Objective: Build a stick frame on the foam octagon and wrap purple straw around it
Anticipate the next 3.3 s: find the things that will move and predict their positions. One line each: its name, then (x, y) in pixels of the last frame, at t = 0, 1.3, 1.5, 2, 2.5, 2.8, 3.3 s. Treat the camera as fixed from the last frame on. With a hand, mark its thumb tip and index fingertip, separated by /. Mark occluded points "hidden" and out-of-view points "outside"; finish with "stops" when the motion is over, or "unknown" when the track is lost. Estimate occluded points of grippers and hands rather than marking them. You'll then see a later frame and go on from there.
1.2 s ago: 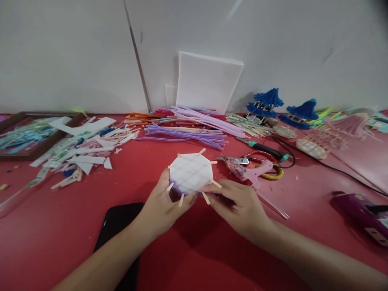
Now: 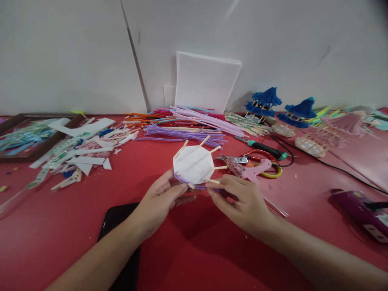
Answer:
white foam octagon with wooden sticks: (193, 165) (188, 165) (190, 166) (194, 168) (200, 175) (200, 175) (195, 173)
purple fuzzy straw: (199, 187) (200, 191) (201, 193) (241, 229) (193, 194) (196, 197) (227, 216)
left hand: (190, 181)/(192, 172) (193, 184)/(190, 178) (194, 187)/(194, 176) (198, 190)/(198, 178) (196, 199)/(203, 184) (197, 204)/(207, 195) (198, 200)/(203, 202)
right hand: (214, 191)/(204, 189) (205, 199)/(197, 199) (199, 199)/(199, 198) (200, 191)/(204, 198) (200, 199)/(213, 205) (202, 195)/(209, 201) (201, 192)/(203, 191)

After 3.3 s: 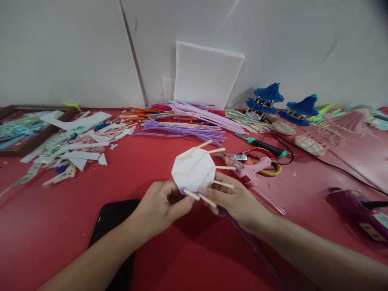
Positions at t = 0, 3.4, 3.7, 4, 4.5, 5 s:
white foam octagon with wooden sticks: (193, 171) (181, 158) (181, 158) (180, 158) (181, 159) (194, 170)
purple fuzzy straw: (226, 214) (240, 207) (240, 206) (240, 204) (221, 192) (216, 188)
pink hot glue gun: (249, 170) (254, 177) (257, 174) (244, 164) (246, 170) (246, 170)
left hand: (195, 198)/(201, 200) (188, 182)/(190, 186) (187, 183)/(189, 188) (187, 181)/(189, 184) (191, 181)/(192, 183) (198, 196)/(202, 195)
right hand: (199, 190)/(201, 189) (249, 183)/(257, 192) (252, 180)/(264, 190) (250, 171)/(247, 171) (236, 175)/(229, 174) (226, 186)/(224, 188)

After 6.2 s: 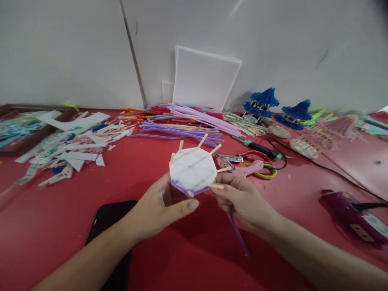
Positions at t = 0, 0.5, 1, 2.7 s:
white foam octagon with wooden sticks: (193, 171) (192, 169) (192, 170) (172, 163)
purple fuzzy straw: (203, 191) (199, 192) (199, 193) (201, 183)
left hand: (200, 201)/(201, 180) (197, 192)/(176, 149) (196, 193)/(177, 151) (185, 179)/(162, 148)
right hand: (209, 186)/(213, 190) (204, 188)/(211, 197) (203, 190)/(210, 198) (203, 190)/(199, 185)

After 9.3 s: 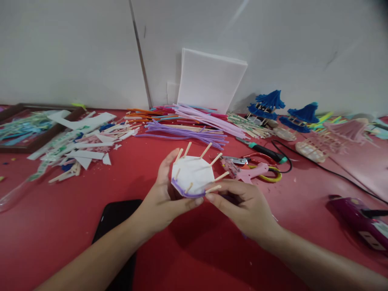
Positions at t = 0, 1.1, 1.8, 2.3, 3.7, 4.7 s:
white foam octagon with wooden sticks: (193, 176) (196, 178) (199, 177) (193, 175) (179, 160) (181, 162)
purple fuzzy straw: (199, 196) (204, 199) (206, 200) (207, 195) (206, 202) (206, 205)
pink hot glue gun: (246, 174) (246, 174) (246, 174) (246, 174) (252, 191) (239, 192)
left hand: (203, 198)/(178, 151) (204, 201)/(188, 158) (202, 198)/(204, 187) (200, 196)/(201, 183) (187, 178)/(181, 172) (189, 179)/(184, 170)
right hand: (210, 195)/(204, 194) (212, 198)/(211, 194) (217, 199)/(212, 196) (218, 195)/(214, 191) (246, 190)/(239, 183) (241, 194)/(237, 193)

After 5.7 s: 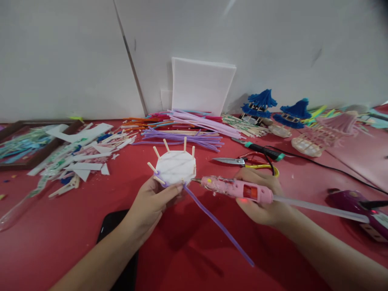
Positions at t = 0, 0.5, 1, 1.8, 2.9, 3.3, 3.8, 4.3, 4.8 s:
white foam octagon with wooden sticks: (176, 167) (173, 167) (173, 166) (177, 170) (192, 185) (193, 189) (191, 188) (190, 187) (190, 183)
purple fuzzy straw: (201, 206) (201, 206) (201, 205) (193, 192) (188, 206) (190, 212) (189, 211) (188, 211) (188, 204)
pink hot glue gun: (236, 189) (235, 179) (236, 171) stops
left hand: (185, 183)/(180, 175) (183, 182)/(177, 176) (178, 181)/(174, 177) (187, 186)/(183, 174) (198, 208)/(185, 167) (204, 216)/(181, 162) (202, 214)/(179, 163) (201, 213)/(179, 164) (201, 204)/(180, 163)
right hand: (240, 191)/(245, 197) (240, 184)/(238, 185) (241, 171)/(231, 158) (209, 200)/(210, 203) (216, 201)/(208, 200) (216, 204)/(208, 204) (217, 203)/(206, 203) (215, 203)/(206, 203) (213, 201)/(204, 202)

